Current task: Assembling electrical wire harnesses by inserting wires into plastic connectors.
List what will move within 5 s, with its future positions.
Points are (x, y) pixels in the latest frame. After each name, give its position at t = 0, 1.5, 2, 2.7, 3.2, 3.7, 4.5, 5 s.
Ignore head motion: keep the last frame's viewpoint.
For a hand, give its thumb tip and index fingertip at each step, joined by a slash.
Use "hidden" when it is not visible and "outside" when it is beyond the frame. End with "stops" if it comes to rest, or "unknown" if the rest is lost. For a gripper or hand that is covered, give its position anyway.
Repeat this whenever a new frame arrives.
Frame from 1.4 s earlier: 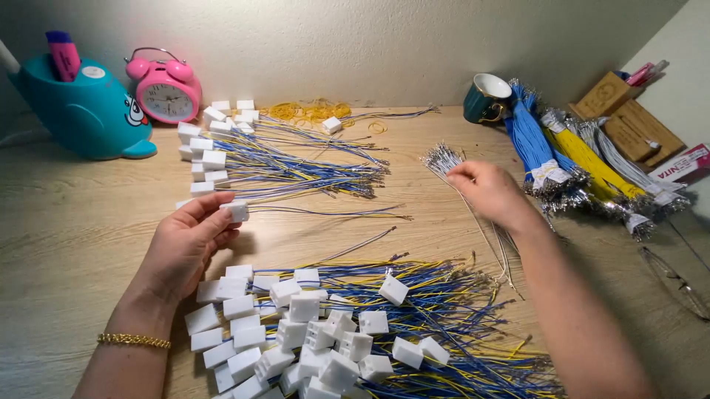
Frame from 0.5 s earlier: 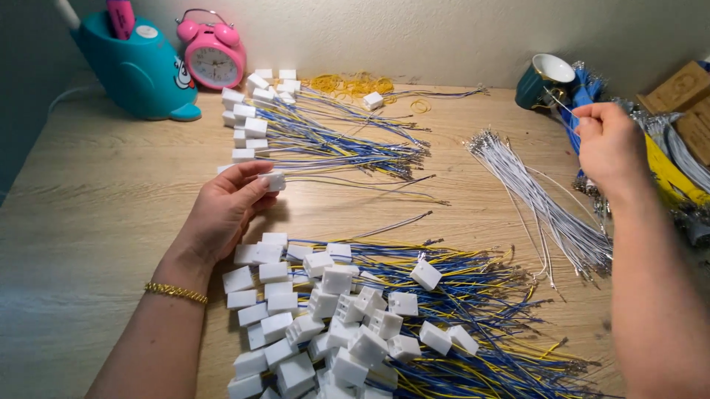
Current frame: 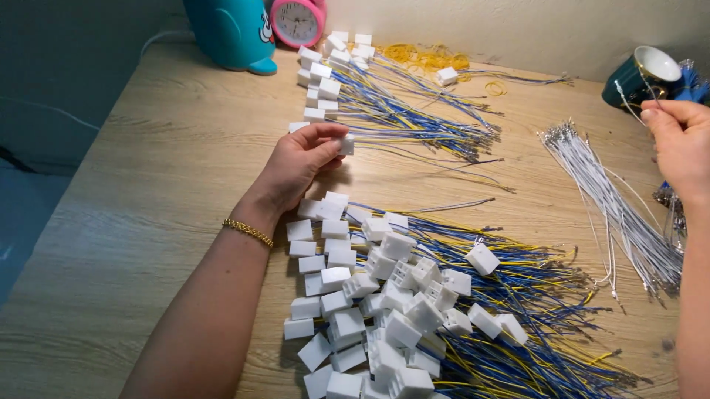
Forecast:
white connector with blue and yellow wires: (345, 144) (356, 150) (364, 153) (366, 154) (366, 148) (363, 149) (366, 159) (366, 161)
white wire with metal terminals: (646, 124) (397, 145) (375, 145) (378, 144) (381, 140) (376, 142) (377, 154) (377, 154)
left hand: (341, 144)/(346, 132) (358, 138)/(361, 135) (366, 139)/(369, 137) (366, 136)/(371, 141) (360, 138)/(368, 134) (362, 140)/(367, 136) (370, 151)/(374, 147) (370, 151)/(375, 148)
right hand: (646, 109)/(641, 106) (396, 159)/(394, 139) (376, 150)/(377, 149) (385, 142)/(384, 144) (388, 140)/(387, 144) (384, 140)/(377, 144) (384, 153)/(378, 157) (380, 157)/(374, 160)

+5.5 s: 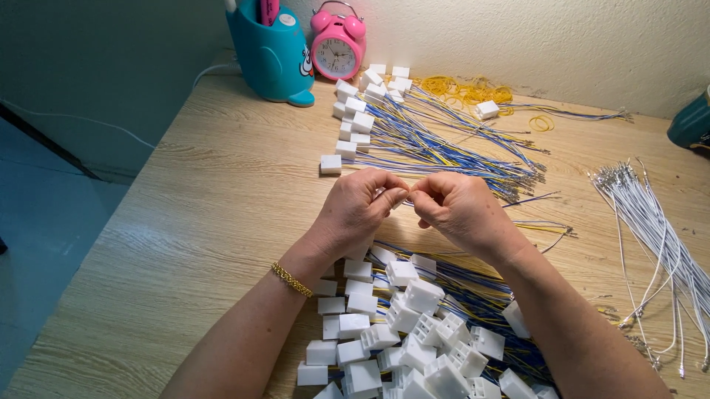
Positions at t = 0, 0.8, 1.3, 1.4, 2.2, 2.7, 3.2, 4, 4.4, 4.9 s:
white connector with blue and yellow wires: (396, 201) (390, 196) (385, 184) (386, 181) (388, 184) (392, 185) stops
white wire with metal terminals: (408, 193) (401, 186) (423, 167) (429, 167) (421, 178) (414, 180) stops
left hand: (403, 187)/(408, 186) (395, 183)/(400, 183) (377, 176)/(390, 168) (376, 176)/(387, 165) (381, 182)/(395, 165) (386, 182)/(398, 164) stops
right hand: (412, 198)/(405, 201) (414, 189)/(406, 191) (427, 167)/(423, 168) (435, 165)/(431, 168) (430, 177)/(429, 190) (420, 186)/(417, 190) stops

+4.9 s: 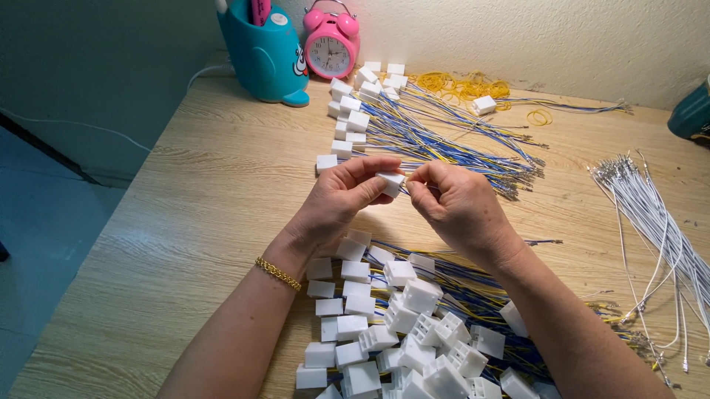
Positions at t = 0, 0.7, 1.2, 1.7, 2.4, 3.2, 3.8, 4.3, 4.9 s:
white connector with blue and yellow wires: (392, 183) (393, 183) (396, 187) (397, 180) (354, 137) stops
white connector with blue and yellow wires: (513, 318) (513, 318) (513, 318) (513, 318) (513, 318) (513, 318) (517, 318) (701, 264) (391, 179)
left hand: (385, 179)/(398, 159) (388, 179)/(400, 160) (390, 183)/(402, 164) (390, 177)/(402, 158) (354, 147)/(344, 112) (386, 196)/(406, 181) (397, 209)/(410, 197) (410, 200)/(424, 176) (383, 175)/(383, 159)
right hand: (413, 183)/(410, 187) (414, 179)/(413, 186) (412, 179)/(414, 188) (416, 172)/(418, 182) (447, 193)/(440, 170) (419, 248)/(425, 245) (514, 340)/(531, 309) outside/(698, 239) (443, 192)/(435, 176)

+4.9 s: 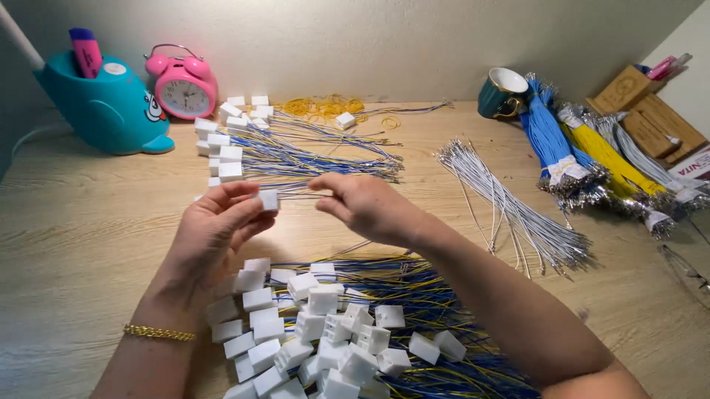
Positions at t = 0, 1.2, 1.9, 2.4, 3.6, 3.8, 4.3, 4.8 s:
white connector with blue and yellow wires: (267, 201) (270, 217) (271, 216) (265, 209) (268, 210) (272, 212) (277, 213) (278, 212)
white wire with metal terminals: hidden (473, 178) (446, 145) (306, 187) (301, 201) (299, 205) stops
left hand: (261, 200)/(259, 185) (263, 218)/(269, 200) (268, 217)/(273, 201) (261, 212)/(264, 191) (264, 213)/(266, 192) (267, 215)/(271, 195) (273, 215)/(279, 196) (273, 213)/(279, 196)
right hand: (317, 201)/(308, 188) (468, 181)/(468, 183) (445, 149)/(441, 145) (314, 188)/(305, 186) (306, 197)/(308, 203) (303, 204)/(306, 209) (300, 208)/(298, 212) (298, 207)/(296, 212)

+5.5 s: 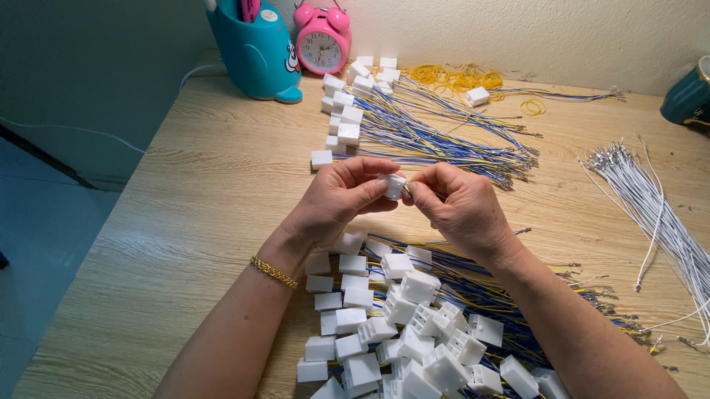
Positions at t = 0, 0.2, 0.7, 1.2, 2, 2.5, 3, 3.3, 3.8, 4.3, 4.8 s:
white connector with blue and yellow wires: (393, 186) (394, 184) (394, 183) (396, 184) (395, 180) (344, 142) (340, 150) hidden hidden hidden hidden
white connector with blue and yellow wires: (355, 232) (355, 232) (355, 232) (355, 232) (355, 232) (355, 232) (355, 232) (355, 232) (374, 185) (383, 178) (382, 177)
left hand: (387, 184)/(398, 166) (388, 181)/(397, 164) (388, 180)/(399, 163) (391, 182)/(401, 165) (389, 178)/(399, 159) (340, 144)/(343, 129) (344, 163)/(350, 133) (355, 166)/(366, 144) (360, 157)/(379, 156) (378, 180)/(388, 160) (374, 177)/(386, 159)
right hand: (415, 187)/(410, 188) (415, 185)/(409, 188) (416, 183)/(410, 189) (415, 182)/(413, 191) (414, 181)/(411, 188) (470, 154)/(468, 159) (391, 226)/(393, 228) (386, 243)/(391, 250) (404, 203)/(401, 211) (415, 188)/(412, 189) (433, 190)/(423, 191)

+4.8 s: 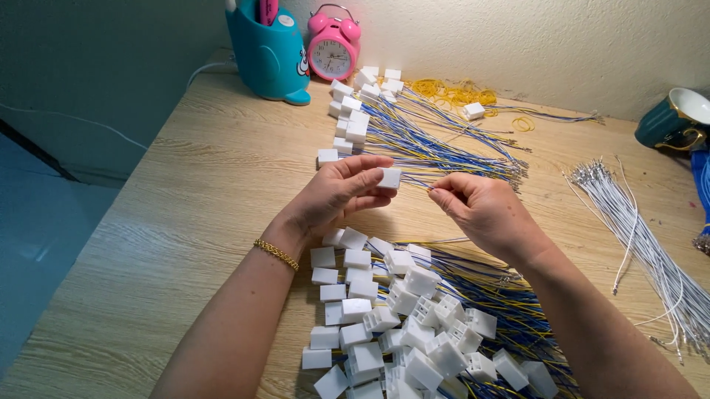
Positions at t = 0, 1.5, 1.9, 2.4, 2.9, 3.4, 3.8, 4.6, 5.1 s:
white connector with blue and yellow wires: (388, 178) (379, 193) (377, 185) (378, 190) (382, 192) (382, 188) (381, 189) (387, 195) (388, 198)
white wire with metal terminals: hidden (603, 166) (433, 200) (400, 185) (407, 179) (411, 185) (410, 186) (402, 193) (402, 196)
left hand: (382, 178)/(393, 162) (373, 182)/(382, 176) (381, 177)/(384, 169) (381, 176)/(384, 176) (379, 185)/(387, 179) (374, 190)/(382, 176) (373, 189)/(382, 176) (381, 194)/(390, 180) (383, 198)/(391, 184)
right hand: (436, 192)/(426, 193) (609, 161)/(611, 166) (443, 200)/(453, 200) (404, 192)/(398, 183) (410, 181)/(408, 183) (418, 186)/(420, 190) (418, 185)/(419, 193) (406, 192)/(408, 199) (406, 195)/(409, 200)

